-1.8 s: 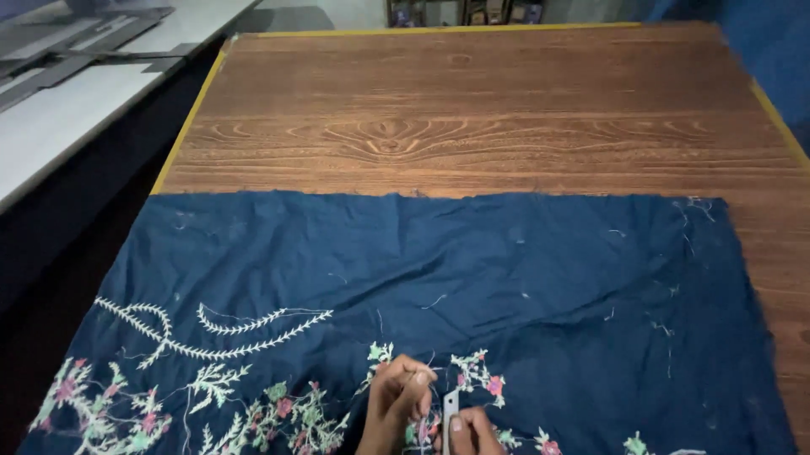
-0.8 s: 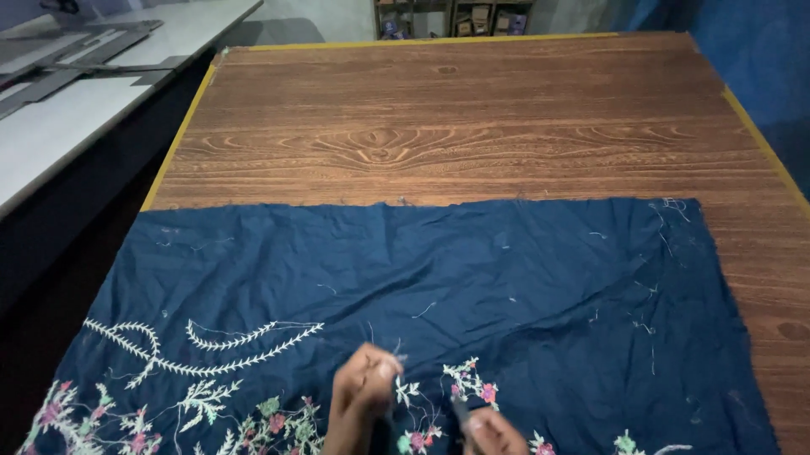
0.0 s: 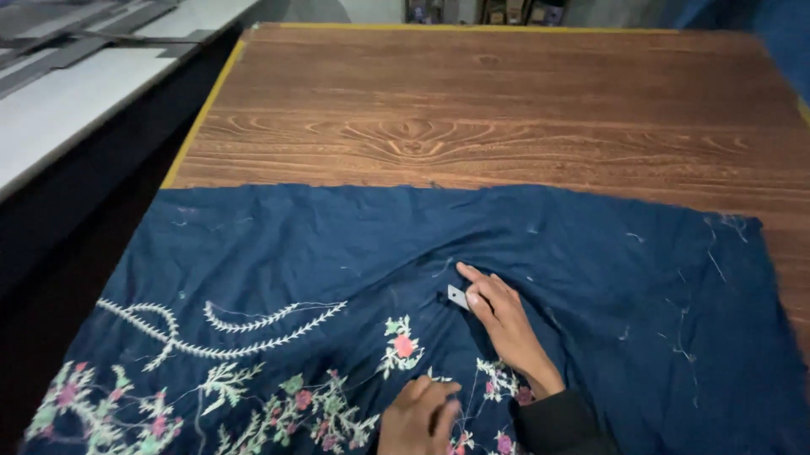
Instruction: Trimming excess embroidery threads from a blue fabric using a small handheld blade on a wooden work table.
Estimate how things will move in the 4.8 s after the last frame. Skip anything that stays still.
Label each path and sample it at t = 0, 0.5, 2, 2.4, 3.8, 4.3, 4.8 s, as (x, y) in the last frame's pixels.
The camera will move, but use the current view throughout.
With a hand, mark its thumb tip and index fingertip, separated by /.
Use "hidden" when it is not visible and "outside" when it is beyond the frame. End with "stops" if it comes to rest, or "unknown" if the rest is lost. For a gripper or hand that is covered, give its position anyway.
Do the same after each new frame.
small metal thread snips: (459, 300) (473, 291) (474, 297) (476, 296) (486, 381) (490, 386) (495, 389)
left hand: (454, 397)/(453, 382) (491, 414)/(476, 419) (467, 402)/(485, 412) (476, 412)/(471, 394) (482, 400)/(483, 402) (479, 398)/(482, 401) (463, 382)/(469, 387)
right hand: (470, 294)/(470, 310) (484, 286)/(479, 302) (485, 289)/(487, 310) (486, 288)/(485, 307) (496, 385)/(489, 385) unknown

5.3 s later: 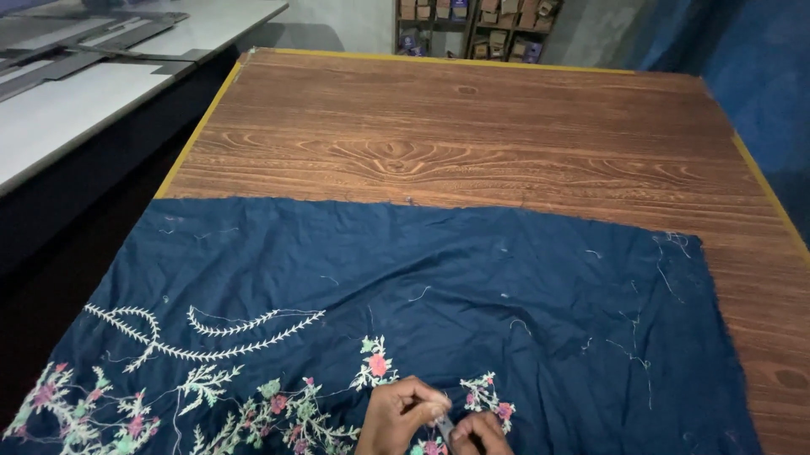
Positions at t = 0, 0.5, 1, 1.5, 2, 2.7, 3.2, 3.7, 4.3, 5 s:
small metal thread snips: (445, 430) (439, 441) (472, 393) (468, 357) (474, 354) (473, 354) (460, 433) (468, 416) (420, 407) (472, 390)
left hand: (440, 403)/(447, 399) (428, 386)/(435, 388) (347, 427)/(378, 439) (428, 437)/(440, 435) (439, 407)/(435, 415) (448, 424)/(443, 436) (440, 411)/(451, 407) (409, 372)/(416, 382) (393, 367)/(401, 372) (432, 416)/(432, 418)
right hand: (457, 436)/(458, 446) (453, 444)/outside (477, 397)/(481, 415) (475, 358)/(475, 372) (479, 358)/(476, 370) (480, 355)/(478, 369) (469, 444)/outside (467, 416)/(465, 422) (428, 403)/(428, 411) (473, 377)/(461, 392)

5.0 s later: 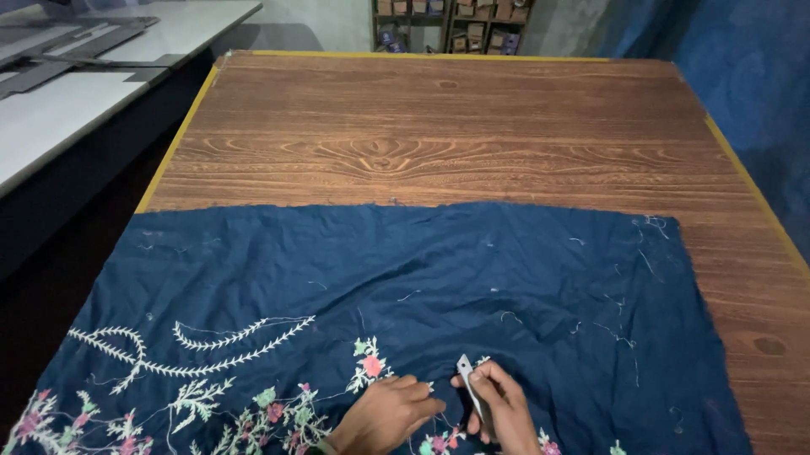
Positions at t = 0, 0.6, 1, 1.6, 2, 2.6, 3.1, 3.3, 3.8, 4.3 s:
small metal thread snips: (470, 382) (469, 381) (461, 418) (438, 426) (451, 408) (425, 415) (438, 405) (415, 412) (440, 402) (482, 392)
tuft of white thread clippings: hidden hidden hidden hidden (402, 388) (401, 409) (391, 421) (394, 426) outside outside
left hand: (432, 410)/(432, 412) (429, 426)/(438, 417) (436, 407)/(430, 416) (430, 392)/(435, 399) (424, 379)/(423, 388) (411, 378)/(410, 390) (402, 369)/(401, 387) (412, 374)/(411, 391) (419, 406)/(420, 417) outside
right hand: (471, 369)/(460, 384) (470, 372)/(467, 386) (466, 417)/(468, 434) (450, 431)/(446, 428) (455, 403)/(454, 414) (430, 408)/(436, 426) (438, 393)/(442, 412) (420, 396)/(424, 411) (442, 392)/(444, 402) (482, 379)/(480, 384)

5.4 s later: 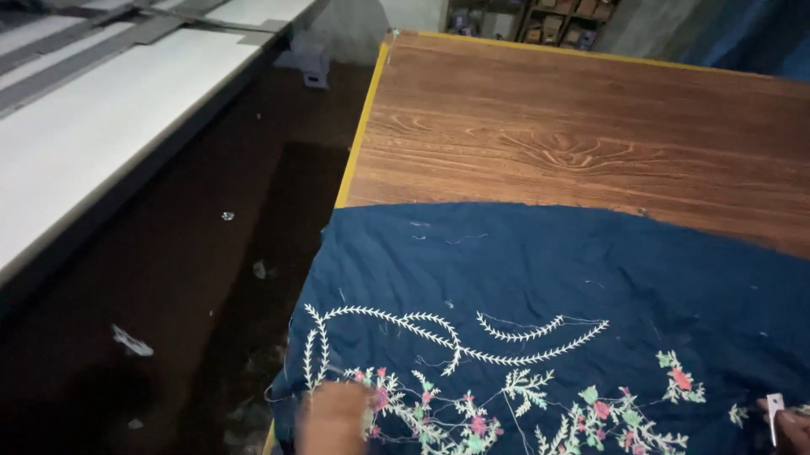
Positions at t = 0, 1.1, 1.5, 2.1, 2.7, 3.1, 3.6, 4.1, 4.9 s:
blue embroidered fabric: (538, 335) (496, 347) (498, 351) (488, 347) (517, 362) (550, 334) (560, 320) (562, 339) (562, 339)
small metal thread snips: (776, 417) (503, 347) (503, 346) (502, 345) (652, 361) (642, 303) (641, 303) (626, 399) (519, 358)
long white thread strand: hidden hidden hidden hidden (600, 373) (600, 373) (589, 346) (602, 359) (557, 318)
left hand: (348, 424)/(367, 413) (416, 409)/(429, 387) outside (156, 443)/(159, 402) (436, 393)/(424, 347) (538, 367)/(548, 352) (557, 334)/(559, 341) (580, 325)/(577, 338) (541, 297)/(538, 308)
right hand: (773, 389)/(760, 387) (507, 340)/(505, 355) (507, 341)/(501, 353) (505, 336)/(500, 350) (646, 361)/(634, 367) (648, 301)/(639, 313) (645, 298)/(641, 311) (633, 399)/(627, 408) (524, 352)/(530, 366)

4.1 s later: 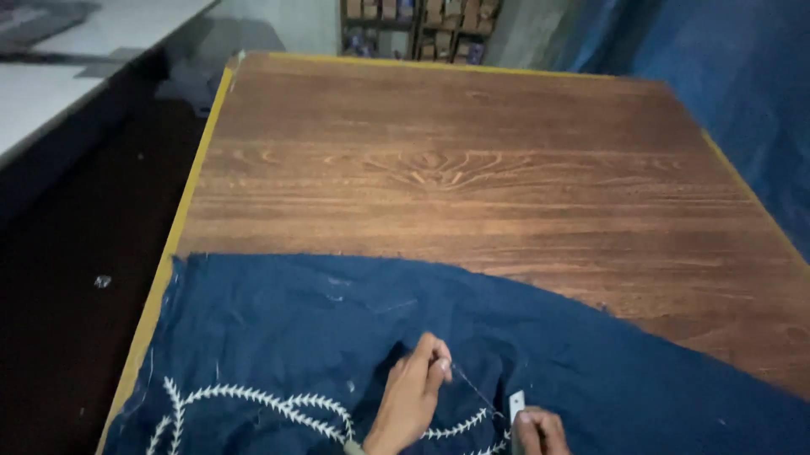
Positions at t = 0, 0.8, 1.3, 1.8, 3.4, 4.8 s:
blue embroidered fabric: (411, 367) (411, 367) (411, 367) (413, 449) (434, 432) (427, 439)
small metal thread snips: (516, 415) (402, 394) (422, 391) (420, 368) hidden (484, 388)
long white thread strand: (471, 385) (404, 354) (190, 363) outside hidden hidden
left hand: (443, 350)/(445, 365) (388, 329)/(389, 343) (141, 395)/(149, 385) outside outside outside
right hand: (523, 414)/(519, 425) (407, 385)/(415, 401) (427, 381)/(426, 392) (423, 358)/(417, 367) unknown

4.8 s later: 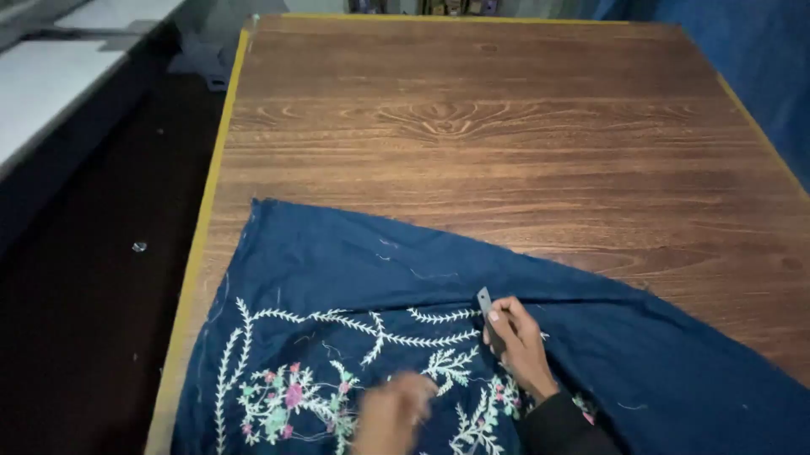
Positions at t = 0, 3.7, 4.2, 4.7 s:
small metal thread snips: (487, 311) hidden (474, 368) (415, 328)
short white thread clipping: hidden (423, 391) outside hidden
left hand: (410, 396)/(435, 390) (409, 382)/(406, 386) (133, 447)/(125, 423) (416, 430)/(393, 433)

